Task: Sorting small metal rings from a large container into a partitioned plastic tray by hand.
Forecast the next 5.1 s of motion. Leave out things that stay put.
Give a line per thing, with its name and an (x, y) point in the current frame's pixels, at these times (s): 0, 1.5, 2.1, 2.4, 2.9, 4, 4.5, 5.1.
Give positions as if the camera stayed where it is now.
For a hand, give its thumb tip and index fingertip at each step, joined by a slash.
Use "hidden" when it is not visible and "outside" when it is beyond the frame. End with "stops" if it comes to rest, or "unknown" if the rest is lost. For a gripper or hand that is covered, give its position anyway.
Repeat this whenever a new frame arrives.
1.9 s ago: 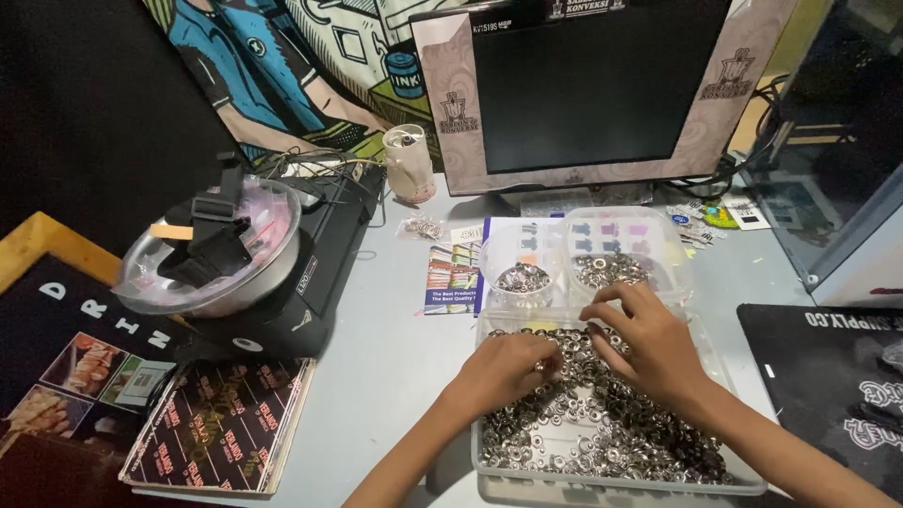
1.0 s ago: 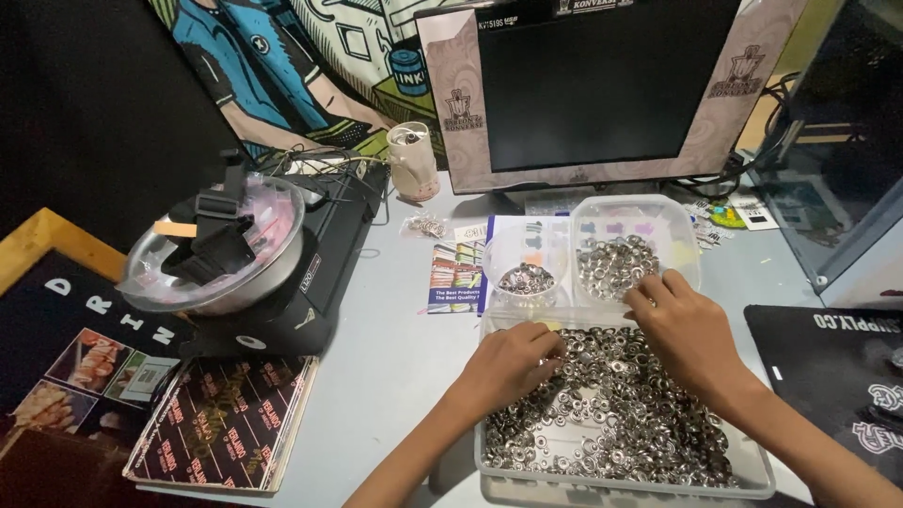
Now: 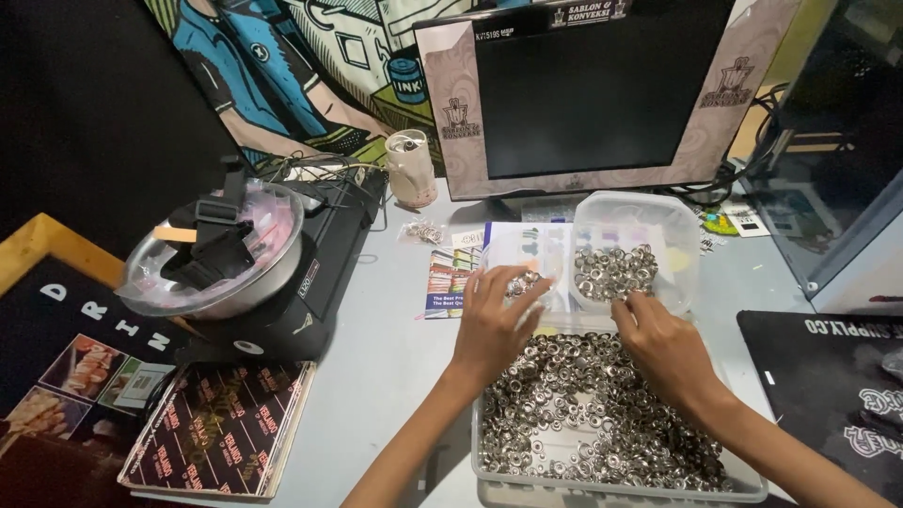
clear square plastic tub: (634, 254) (639, 288) stops
left hand: (537, 304)/(550, 279) (561, 340)/(569, 336) stops
right hand: (638, 318)/(623, 317) (656, 285)/(632, 280) (632, 310)/(628, 312) (619, 306)/(619, 307) (635, 319)/(621, 329) (625, 312)/(610, 312) (612, 323)/(601, 318) (612, 323)/(603, 320)

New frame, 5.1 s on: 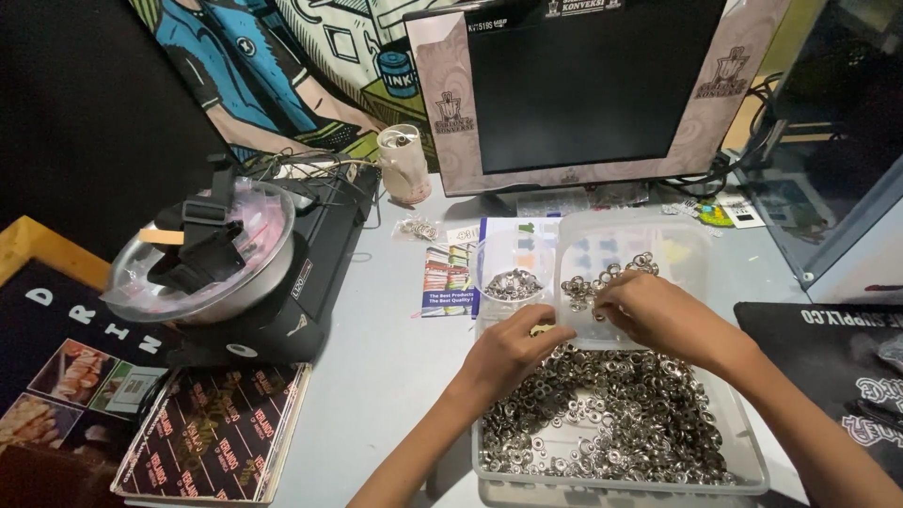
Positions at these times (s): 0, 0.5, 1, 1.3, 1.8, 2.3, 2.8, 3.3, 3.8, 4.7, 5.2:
clear square plastic tub: (635, 285) (634, 286) (634, 286) (634, 286) (634, 287) (629, 268) (631, 272) (639, 290) (641, 285) (629, 268) (627, 262)
left hand: (553, 340)/(570, 335) (554, 336)/(568, 334) (559, 339)/(568, 334) (559, 340)/(568, 336) (550, 343)/(574, 336) (553, 347)/(585, 319) (549, 349)/(581, 318) (547, 354)/(574, 327) (548, 355)/(578, 325) (550, 353)/(584, 320) (551, 354)/(579, 311)
right hand: (611, 320)/(602, 317) (685, 286)/(639, 270) (643, 294)/(597, 267) (674, 299)/(624, 274) (652, 292)/(618, 285) (664, 298)/(630, 277) (641, 306)/(616, 294) (629, 311)/(587, 293) (650, 287)/(634, 287) (647, 287)/(609, 285) (663, 278)/(655, 261)

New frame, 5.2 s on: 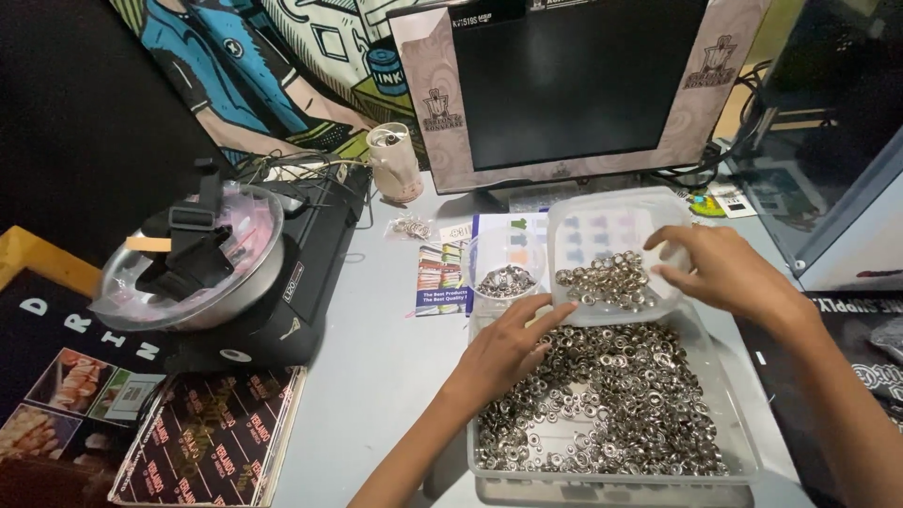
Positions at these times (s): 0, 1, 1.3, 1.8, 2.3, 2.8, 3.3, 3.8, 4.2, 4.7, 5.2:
left hand: (544, 349)/(571, 305) (538, 367)/(540, 362) (540, 364)/(548, 347) (539, 367)/(549, 351) (549, 357)/(552, 345) (548, 366)/(553, 358) (553, 371)/(553, 364) (549, 370)/(551, 354) (549, 367)/(549, 349) (545, 361)/(550, 347) (538, 356)/(542, 343)
right hand: (654, 270)/(646, 253) (629, 340)/(594, 336) (591, 357)/(570, 348) (593, 368)/(581, 359) (569, 354)/(559, 348) (572, 362)/(556, 352) (579, 365)/(555, 353) (566, 367)/(552, 348) stops

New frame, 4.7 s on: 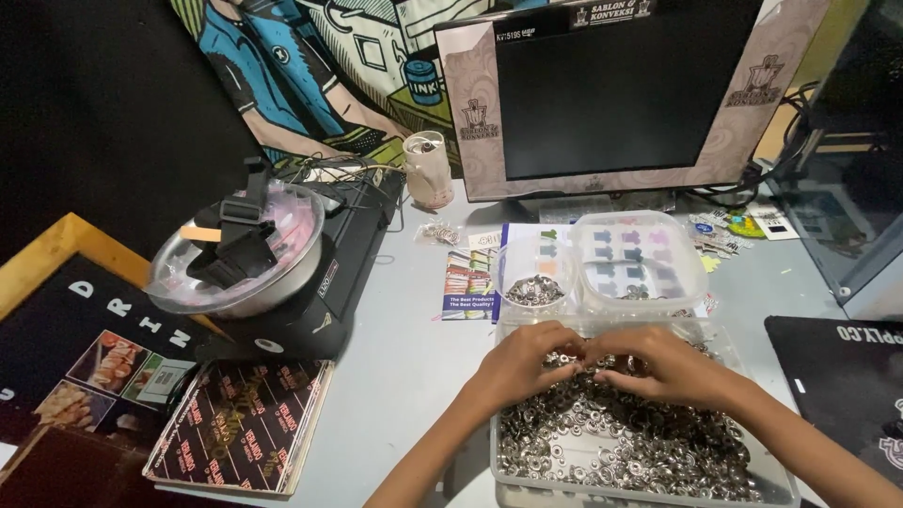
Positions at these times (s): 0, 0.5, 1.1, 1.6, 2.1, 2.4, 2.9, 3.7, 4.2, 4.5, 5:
small metal ring: hidden hidden hidden (591, 359) (604, 349) (632, 294) hidden hidden hidden hidden hidden
small metal ring: hidden hidden hidden hidden hidden hidden hidden (603, 340) (635, 293) hidden hidden
left hand: (573, 371)/(578, 357) (565, 365)/(570, 353) (561, 384)/(567, 372) (581, 371)/(583, 362) (579, 368)/(569, 362) (574, 369)/(574, 364) (575, 361)/(580, 352) (562, 378)/(563, 359) (560, 382)/(566, 379) (554, 371)/(568, 365) (555, 372)/(572, 366)
right hand: (595, 378)/(579, 366) (599, 376)/(581, 360) (616, 368)/(591, 352) (600, 361)/(588, 353) (612, 356)/(600, 346) (641, 307)/(631, 291) (618, 332)/(602, 321) (611, 342)/(600, 334) (646, 301)/(642, 289) (633, 310)/(624, 304) (612, 396)/(602, 390)

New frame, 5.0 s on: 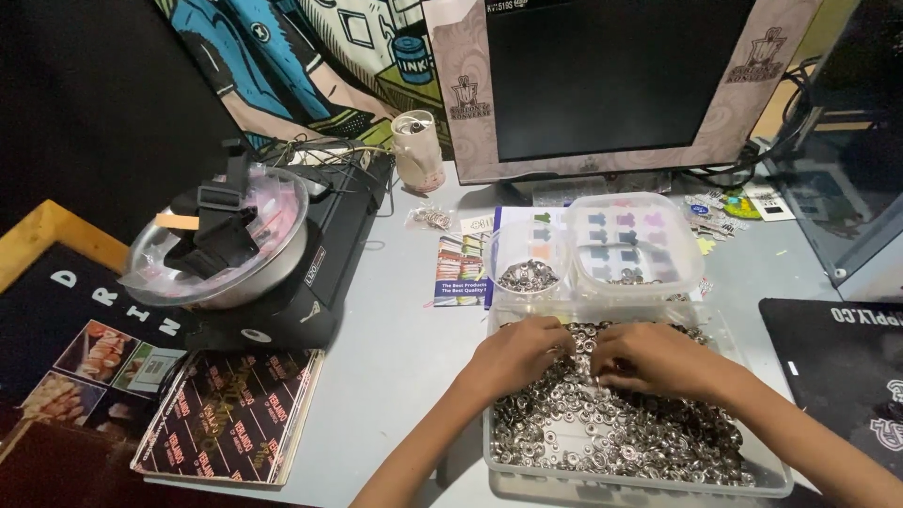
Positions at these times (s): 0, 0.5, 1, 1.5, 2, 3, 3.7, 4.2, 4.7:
small metal ring: hidden hidden hidden hidden hidden hidden (583, 354) (592, 338) hidden
left hand: (549, 360)/(566, 353) (560, 370)/(567, 359) (555, 359)/(563, 347) (571, 397)/(579, 341) (553, 375)/(559, 365) (548, 350)/(560, 340) (571, 360)/(576, 349) (559, 366)/(557, 355) (561, 361)/(569, 353)
right hand: (607, 382)/(597, 376) (604, 418)/(586, 405) (658, 354)/(657, 345) (599, 352)/(589, 343) (614, 372)/(599, 353) (611, 372)/(581, 358) (593, 355)/(587, 355) (604, 343)/(596, 337) (627, 299)/(619, 285)

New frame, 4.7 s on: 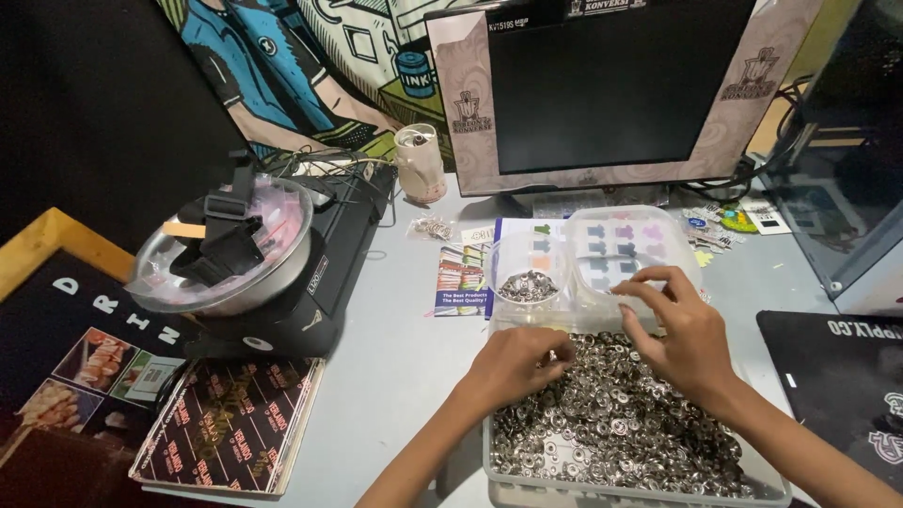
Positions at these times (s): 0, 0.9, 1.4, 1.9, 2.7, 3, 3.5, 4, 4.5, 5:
small metal ring: hidden (605, 331) (629, 290) hidden hidden hidden hidden hidden hidden hidden
left hand: (561, 370)/(569, 363) (563, 388)/(560, 371) (547, 376)/(562, 368) (556, 368)/(572, 356) (557, 370)/(569, 363) (550, 340)/(569, 338) (545, 336)/(567, 335) (548, 339)/(568, 338) (557, 350)/(567, 333) (566, 338)/(567, 324)
right hand: (626, 309)/(618, 295) (613, 333)/(603, 325) (641, 299)/(629, 290) (632, 298)/(624, 290) (600, 398)/(595, 389) (597, 389)/(578, 372) (578, 427)/(553, 414) (582, 406)/(588, 408) (583, 357)/(573, 348) (580, 343)/(575, 330)

